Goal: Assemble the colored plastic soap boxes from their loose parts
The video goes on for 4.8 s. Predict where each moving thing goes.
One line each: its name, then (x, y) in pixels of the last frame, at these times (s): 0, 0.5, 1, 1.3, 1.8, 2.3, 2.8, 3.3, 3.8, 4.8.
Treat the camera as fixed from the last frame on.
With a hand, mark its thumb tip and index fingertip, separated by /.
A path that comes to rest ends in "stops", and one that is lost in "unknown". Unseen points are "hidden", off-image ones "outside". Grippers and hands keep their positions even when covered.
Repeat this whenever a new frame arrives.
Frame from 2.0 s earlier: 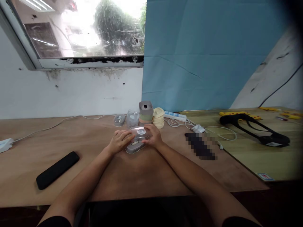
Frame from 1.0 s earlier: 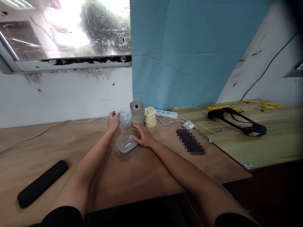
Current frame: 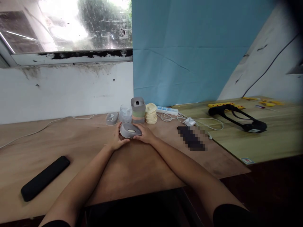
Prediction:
gray soap box shell: (130, 131) (131, 132) (130, 131) (130, 131) (132, 129) (134, 126) (133, 120) (141, 87) (137, 100) (136, 100)
cream soap box tray: (126, 143) (124, 135) (123, 135) (123, 135) (127, 135) (127, 135) (128, 134) (127, 133) (127, 133) (120, 128)
right hand: (133, 139)/(132, 124) (133, 143)/(132, 124) (133, 142)/(132, 123) (134, 141)/(132, 124) (137, 137)/(135, 124) (139, 135)/(138, 125) (140, 124)/(140, 122) (146, 93)/(146, 91) (143, 99)/(143, 101) (132, 135)/(133, 134)

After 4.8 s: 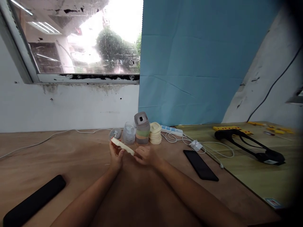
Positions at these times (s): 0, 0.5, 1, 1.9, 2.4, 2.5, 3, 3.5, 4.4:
cream soap box tray: (123, 146) (133, 138) (159, 114) (155, 124) stops
clear plastic soap box lid: (116, 133) (116, 133) (116, 132) (116, 133) (115, 145) (116, 149) (130, 158) (129, 156) (118, 123)
gray soap box shell: (116, 134) (116, 134) (116, 134) (116, 134) (116, 147) (116, 151) (130, 160) stops
left hand: (121, 148)/(114, 138) (127, 140)/(122, 130) (124, 137)/(118, 130) (120, 139)/(115, 132) (115, 153)/(112, 144) (115, 158)/(113, 147) (127, 169)/(128, 154) (124, 160)/(125, 151) (112, 126)/(113, 129)
right hand: (135, 156)/(136, 154) (145, 139)/(147, 145) (167, 118)/(166, 122) (158, 130)/(160, 136) (139, 155)/(144, 160) (138, 157)/(142, 160) (137, 166)/(136, 146) (137, 168)/(137, 143) (137, 167)/(134, 149)

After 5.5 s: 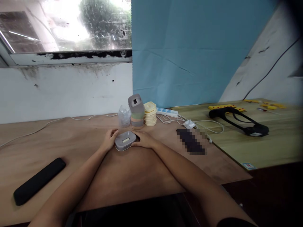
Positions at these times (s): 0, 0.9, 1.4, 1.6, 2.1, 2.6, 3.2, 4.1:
gray soap box shell: (125, 140) (127, 136) (124, 133) (125, 133) (119, 130) (123, 131) (126, 130) (126, 130)
cream soap box tray: (125, 149) (127, 143) (128, 140) (129, 137) (135, 127) (158, 95) (150, 104) (149, 105)
left hand: (119, 132)/(118, 130) (127, 144)/(124, 132) (122, 137)/(122, 132) (122, 137)/(123, 133) (117, 131)/(120, 136) (119, 132)/(121, 136) stops
right hand: (132, 145)/(130, 130) (133, 143)/(132, 126) (133, 142)/(133, 126) (135, 136)/(133, 127) (145, 126)/(143, 123) (162, 101)/(161, 106) (154, 103)/(153, 106) (144, 121)/(144, 124)

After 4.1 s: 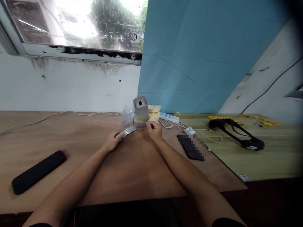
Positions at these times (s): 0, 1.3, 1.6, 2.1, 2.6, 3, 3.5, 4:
gray soap box shell: (129, 131) (129, 131) (129, 132) (129, 132) (129, 131) (127, 131) (137, 133) (139, 135)
left hand: (123, 133)/(123, 138) (124, 134)/(124, 136) (124, 134)/(124, 136) (124, 134)/(125, 135) (124, 134)/(125, 135) (122, 133)/(123, 137) (124, 134)/(123, 133) (125, 141)/(121, 135)
right hand: (148, 124)/(147, 126) (152, 113)/(156, 108) (153, 114)/(155, 109) (152, 113)/(155, 110) (149, 114)/(149, 110) (134, 135)/(133, 126) (145, 129)/(144, 129) (145, 129)/(146, 130)

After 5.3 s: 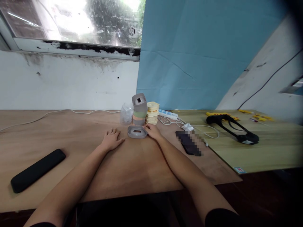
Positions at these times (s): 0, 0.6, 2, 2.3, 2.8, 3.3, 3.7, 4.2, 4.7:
cream soap box tray: (152, 105) (152, 105) (152, 105) (152, 105) (152, 104) (155, 100) (143, 109) (129, 137) (133, 146)
left hand: (124, 139)/(120, 132) (124, 139)/(120, 131) (124, 139)/(120, 132) (124, 139)/(120, 132) (124, 139)/(120, 132) (124, 139)/(120, 132) (123, 135)/(120, 127) (122, 134)/(121, 130) (127, 138)/(127, 139)
right hand: (143, 126)/(143, 128) (143, 126)/(143, 128) (155, 116)/(154, 115) (154, 110)/(155, 105) (157, 107)/(154, 107) (159, 104)/(157, 104) (153, 118)/(151, 118) (140, 129)/(138, 129) (142, 131)/(140, 130)

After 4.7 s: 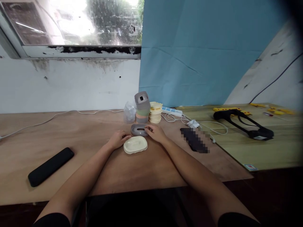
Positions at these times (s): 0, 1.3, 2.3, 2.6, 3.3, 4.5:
gray soap box shell: (139, 130) (138, 133) (137, 136) (137, 136) (138, 132) (137, 135)
left hand: (131, 136)/(131, 137) (130, 137)/(130, 130) (132, 146)/(130, 127) (133, 149)/(131, 126) (135, 146)/(128, 122) (134, 145)/(132, 130)
right hand: (146, 129)/(144, 128) (148, 131)/(145, 128) (140, 141)/(141, 130) stops

